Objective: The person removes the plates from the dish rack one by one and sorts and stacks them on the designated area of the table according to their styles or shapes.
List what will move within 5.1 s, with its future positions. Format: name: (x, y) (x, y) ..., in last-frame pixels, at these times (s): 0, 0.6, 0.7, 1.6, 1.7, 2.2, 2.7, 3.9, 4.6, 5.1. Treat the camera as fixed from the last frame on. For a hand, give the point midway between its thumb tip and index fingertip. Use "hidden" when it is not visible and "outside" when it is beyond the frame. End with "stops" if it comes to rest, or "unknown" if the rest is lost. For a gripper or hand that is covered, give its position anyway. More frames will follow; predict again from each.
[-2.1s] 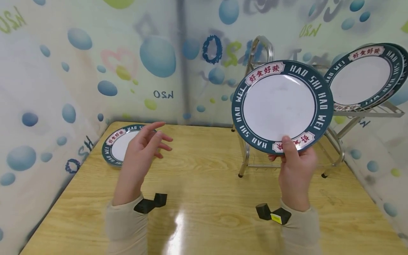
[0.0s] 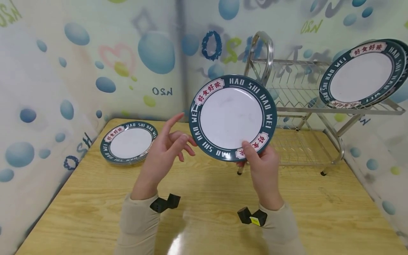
small white plate with teal lettered rim: (232, 118) (223, 122) (222, 123) (212, 130) (211, 130) (210, 131) (210, 132) (199, 130) (194, 132) (193, 137)
left hand: (183, 124) (181, 125) (181, 125) (179, 128) (177, 127) (176, 127) (178, 127) (170, 127) (169, 129) (169, 133)
right hand: (241, 143) (233, 146) (233, 146) (227, 144) (227, 145) (227, 146) (227, 144) (235, 134) (251, 130) (264, 128)

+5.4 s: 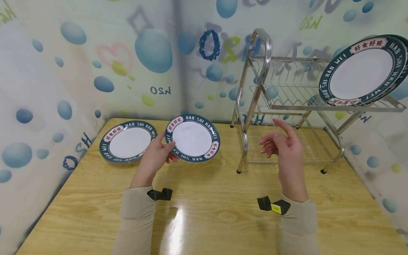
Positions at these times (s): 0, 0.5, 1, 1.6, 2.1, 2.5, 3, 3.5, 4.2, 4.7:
small white plate with teal lettered rim: (193, 138) (189, 142) (190, 145) (187, 147) (189, 147) (187, 148) (187, 149) (186, 151) stops
left hand: (169, 136) (167, 137) (166, 140) (166, 142) (167, 142) (166, 143) (165, 144) (163, 145) (162, 147) (163, 150)
right hand: (271, 126) (282, 124) (304, 125) (342, 116) (377, 102) (391, 92) (394, 88) (393, 80) (381, 81) unknown

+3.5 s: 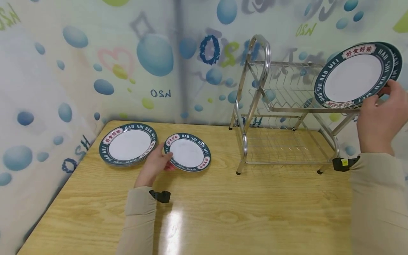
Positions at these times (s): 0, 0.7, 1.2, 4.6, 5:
small white plate with teal lettered rim: (353, 76) (351, 75) hidden (352, 63) (337, 70)
left hand: (164, 147) (163, 149) (163, 151) (168, 136) (171, 135)
right hand: (383, 84) (372, 85) unknown

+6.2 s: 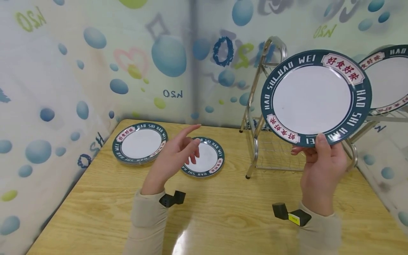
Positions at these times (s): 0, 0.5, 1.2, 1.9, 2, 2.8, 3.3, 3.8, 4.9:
small white plate with teal lettered rim: (315, 98) (301, 102) (285, 106) (263, 111) (259, 112) (238, 120) (230, 126) (226, 128) (222, 129)
left hand: (196, 134) (198, 134) (201, 136) (206, 137) (207, 138) (207, 140) (203, 142) (200, 139) (196, 135)
right hand: (318, 130) (304, 133) (290, 137) (271, 140) (269, 141) (251, 145) (245, 150) (239, 152) (238, 155)

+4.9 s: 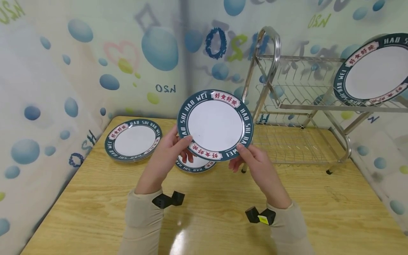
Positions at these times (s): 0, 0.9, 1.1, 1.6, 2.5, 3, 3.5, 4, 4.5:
small white plate with teal lettered rim: (215, 125) (207, 125) (206, 125) (203, 125) (201, 127) (195, 127) (194, 127) (196, 131) (195, 132)
left hand: (188, 132) (180, 129) (180, 129) (178, 128) (178, 129) (174, 128) (173, 129) (176, 133) (177, 135)
right hand: (232, 151) (235, 147) (236, 144) (239, 141) (273, 132) (294, 131) (325, 127) (360, 114) (389, 106)

